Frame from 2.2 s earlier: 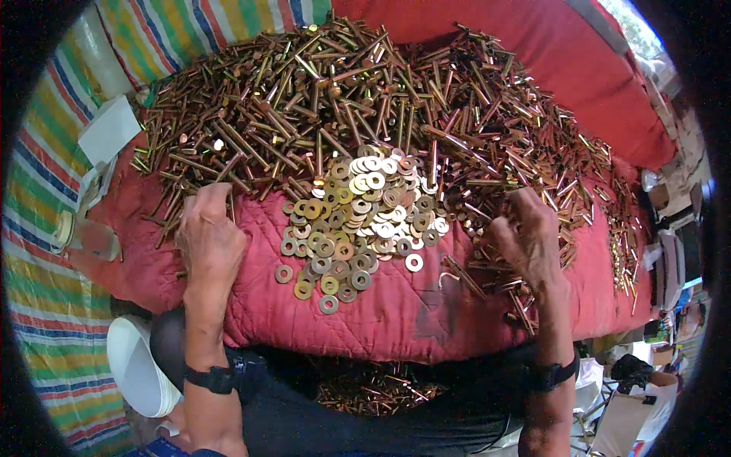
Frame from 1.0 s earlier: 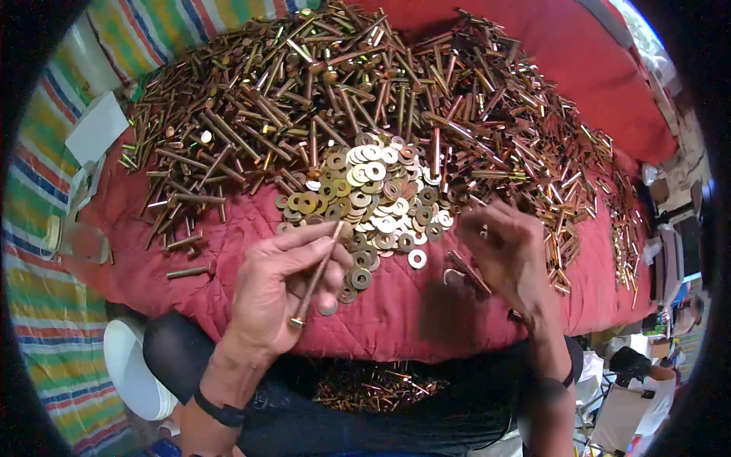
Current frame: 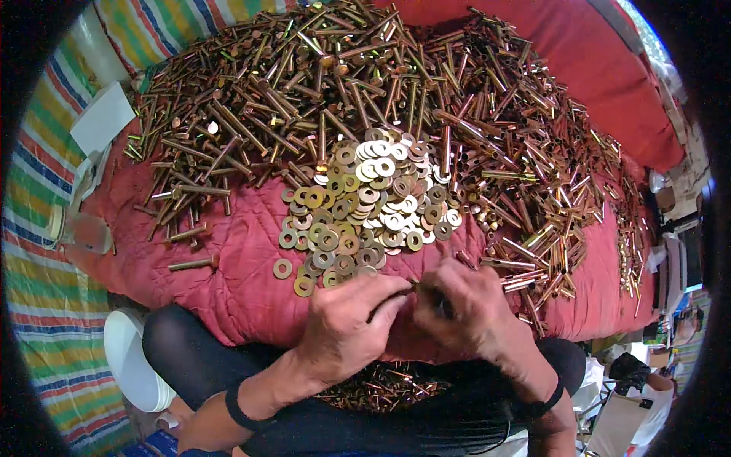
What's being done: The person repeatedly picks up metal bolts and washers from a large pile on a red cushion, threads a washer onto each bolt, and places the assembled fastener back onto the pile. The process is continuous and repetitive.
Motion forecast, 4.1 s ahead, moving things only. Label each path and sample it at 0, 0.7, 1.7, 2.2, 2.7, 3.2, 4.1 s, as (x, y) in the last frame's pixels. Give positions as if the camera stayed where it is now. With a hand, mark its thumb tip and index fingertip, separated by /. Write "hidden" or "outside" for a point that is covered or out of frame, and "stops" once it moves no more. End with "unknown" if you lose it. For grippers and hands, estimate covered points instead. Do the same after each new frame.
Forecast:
long brass hex bolt: (386, 299) (423, 321) (417, 335) (407, 314) (392, 302) (382, 298) (382, 334)
flat brass washer: (415, 287) (439, 316) (432, 329) hidden hidden hidden hidden
brass anchor sleeve: (443, 306) (466, 303) (456, 324) (426, 307) (411, 293) (406, 285) (411, 324)
small brass cone nut: hidden hidden hidden hidden hidden (469, 241) (437, 316)
left hand: (401, 296)/(403, 282) (430, 328)/(427, 314) (420, 334)/(426, 318) (408, 322)/(422, 307) (400, 302)/(410, 290) (394, 291)/(403, 289) (402, 313)/(398, 327)
right hand: (426, 297)/(431, 287) (521, 243)/(511, 228) (525, 274)/(507, 267) (468, 265)/(468, 238) (487, 238)/(491, 233) (478, 245)/(466, 234) (443, 333)/(439, 306)

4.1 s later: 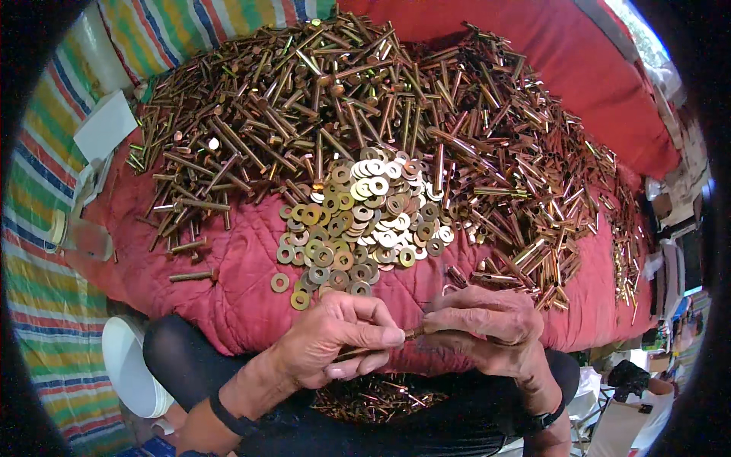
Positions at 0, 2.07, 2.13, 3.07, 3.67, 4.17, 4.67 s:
long brass hex bolt: (375, 346) (388, 391) hidden hidden hidden hidden hidden
long brass hex bolt: hidden hidden hidden hidden (281, 262) (383, 287) (402, 304)
flat brass washer: hidden hidden hidden hidden hidden (415, 278) (416, 293)
brass anchor sleeve: hidden hidden hidden hidden (418, 277) (450, 292) (453, 313)
left hand: (393, 327)/(390, 340) (382, 352)/(384, 343) (318, 291)/(326, 280) (239, 204)/(241, 196) (294, 217)/(310, 215) (384, 296)/(385, 281) (399, 315)/(402, 300)
right hand: (434, 345)/(429, 320) (481, 258)/(489, 247) (490, 245)/(497, 228) (502, 243)/(500, 229) (421, 273)/(424, 262) (425, 287)/(429, 278) (417, 315)/(425, 296)

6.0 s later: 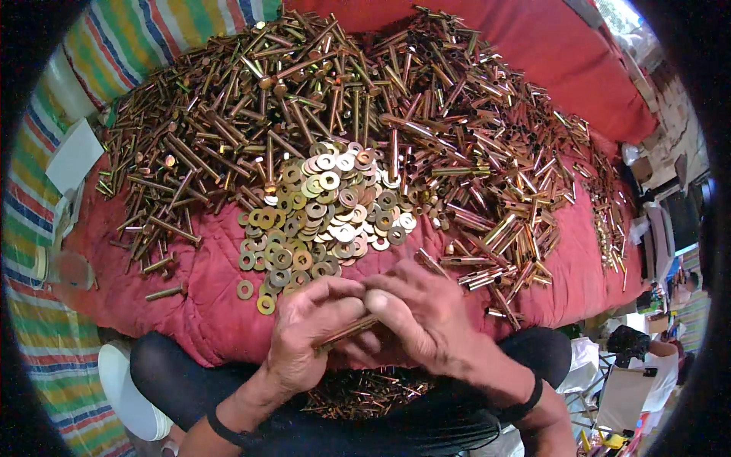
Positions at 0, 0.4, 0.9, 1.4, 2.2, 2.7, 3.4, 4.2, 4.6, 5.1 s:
long brass hex bolt: (348, 331) (361, 316) (361, 315) (344, 313) (346, 331) (360, 327) (362, 320) (363, 322) (372, 327) hidden
long brass hex bolt: (175, 230) (175, 230) (175, 230) (175, 230) (175, 230) (175, 230) (175, 230) (175, 230) (175, 230) (186, 218)
brass anchor sleeve: (363, 323) (383, 306) (383, 305) (371, 298) (369, 324) (380, 321) (378, 314) (378, 317) (384, 324) hidden
small brass cone nut: hidden hidden hidden (407, 279) (395, 316) (400, 313) (396, 307) (396, 310) (399, 320) hidden
left hand: (350, 297)/(364, 285) (366, 314)/(374, 303) (370, 315)/(376, 304) (352, 300)/(362, 306) (357, 314)/(364, 333) (363, 325)/(368, 328) (359, 318)/(369, 320) (363, 321)/(369, 324) (371, 335)/(378, 340) (194, 237)/(198, 217)
right hand: (371, 299)/(374, 281) (453, 260)/(456, 250) (443, 261)/(449, 247) (413, 288)/(398, 268) (407, 329)/(400, 302) (403, 333)/(399, 304) (398, 325)/(401, 290) (400, 330)/(400, 287) (404, 320)/(411, 309) (471, 226)/(473, 206)

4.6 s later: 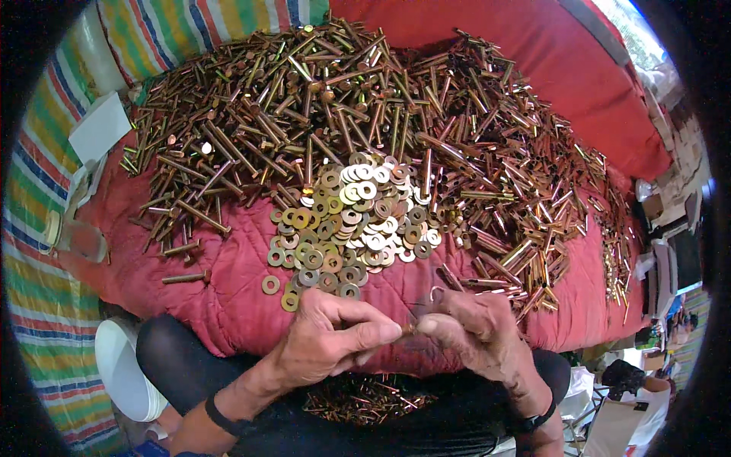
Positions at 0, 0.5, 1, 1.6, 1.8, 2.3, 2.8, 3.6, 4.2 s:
long brass hex bolt: (201, 216) (216, 207) (235, 196) (317, 263) (337, 268) (355, 271) (385, 299) (382, 308) (392, 327)
flat brass washer: hidden hidden hidden (375, 282) (391, 281) (405, 278) (425, 279) (376, 308) hidden
brass anchor sleeve: hidden hidden hidden hidden (427, 285) (440, 280) (449, 282) (439, 302) (410, 323)
left hand: (392, 339)/(397, 346) (221, 227)/(228, 208) (232, 207)/(231, 189) (318, 252)/(314, 239) (329, 261)/(321, 246) (347, 276)/(335, 256) (375, 318)/(369, 314) (366, 314)/(355, 309) (393, 328)/(406, 324)
right hand: (424, 328)/(430, 319) (489, 248)/(493, 229) (455, 250)/(452, 248) (386, 289)/(389, 287) (397, 285)/(399, 286) (412, 280)/(412, 287) (431, 289)/(436, 281) (439, 318)/(426, 289) (474, 260)/(476, 249)

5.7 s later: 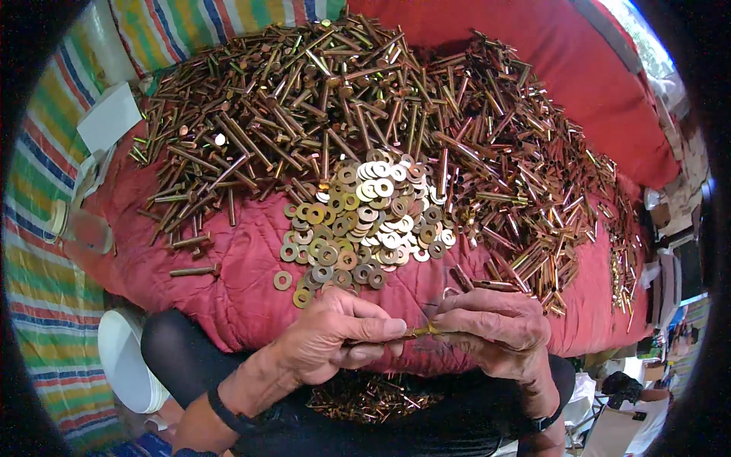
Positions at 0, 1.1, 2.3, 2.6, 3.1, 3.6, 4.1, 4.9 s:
long brass hex bolt: (388, 336) (413, 336) (398, 328) (398, 328) hidden hidden hidden hidden
long brass hex bolt: hidden hidden hidden hidden hidden hidden (267, 222) (357, 261)
brass anchor sleeve: (411, 332) (427, 333) (419, 324) (420, 324) hidden hidden hidden hidden
brass anchor sleeve: hidden hidden hidden hidden hidden hidden (461, 259) (454, 282)
left hand: (396, 322)/(398, 346) (415, 347)/(407, 331) (407, 330)/(408, 325) (406, 331)/(408, 325) (305, 257)/(305, 250) (240, 197)/(235, 178) (257, 214)/(269, 202) (354, 260)/(362, 250)
right hand: (441, 342)/(438, 322) (452, 304)/(452, 331) (436, 337)/(437, 307) (432, 337)/(438, 314) (499, 252)/(505, 235) (505, 242)/(502, 230) (456, 270)/(454, 255) (455, 260)/(460, 261)

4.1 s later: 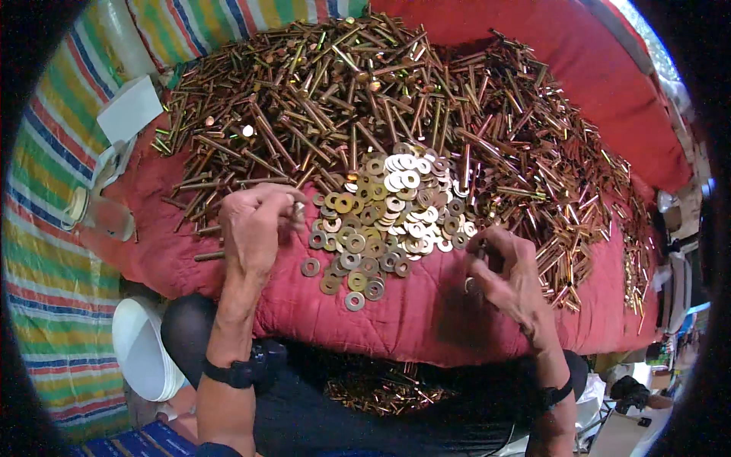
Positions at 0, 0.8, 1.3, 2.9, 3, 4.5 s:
long brass hex bolt: (295, 210) (384, 249) (429, 285) (425, 318) (429, 314) (416, 316)
flat brass washer: hidden (473, 242) (451, 277) hidden hidden hidden
brass anchor sleeve: (482, 251) (475, 272) (469, 287) (449, 312) (452, 308) (438, 311)
left hand: (286, 202)/(298, 191) (382, 247)/(388, 238) (422, 296)/(430, 282) (435, 299)/(448, 308) (437, 304)/(448, 308) (427, 309)/(425, 317)
right hand: (477, 261)/(475, 248) (476, 253)/(480, 254) (456, 301)/(460, 289) (486, 267)/(491, 257) (490, 261)/(495, 250) (456, 324)/(455, 297)

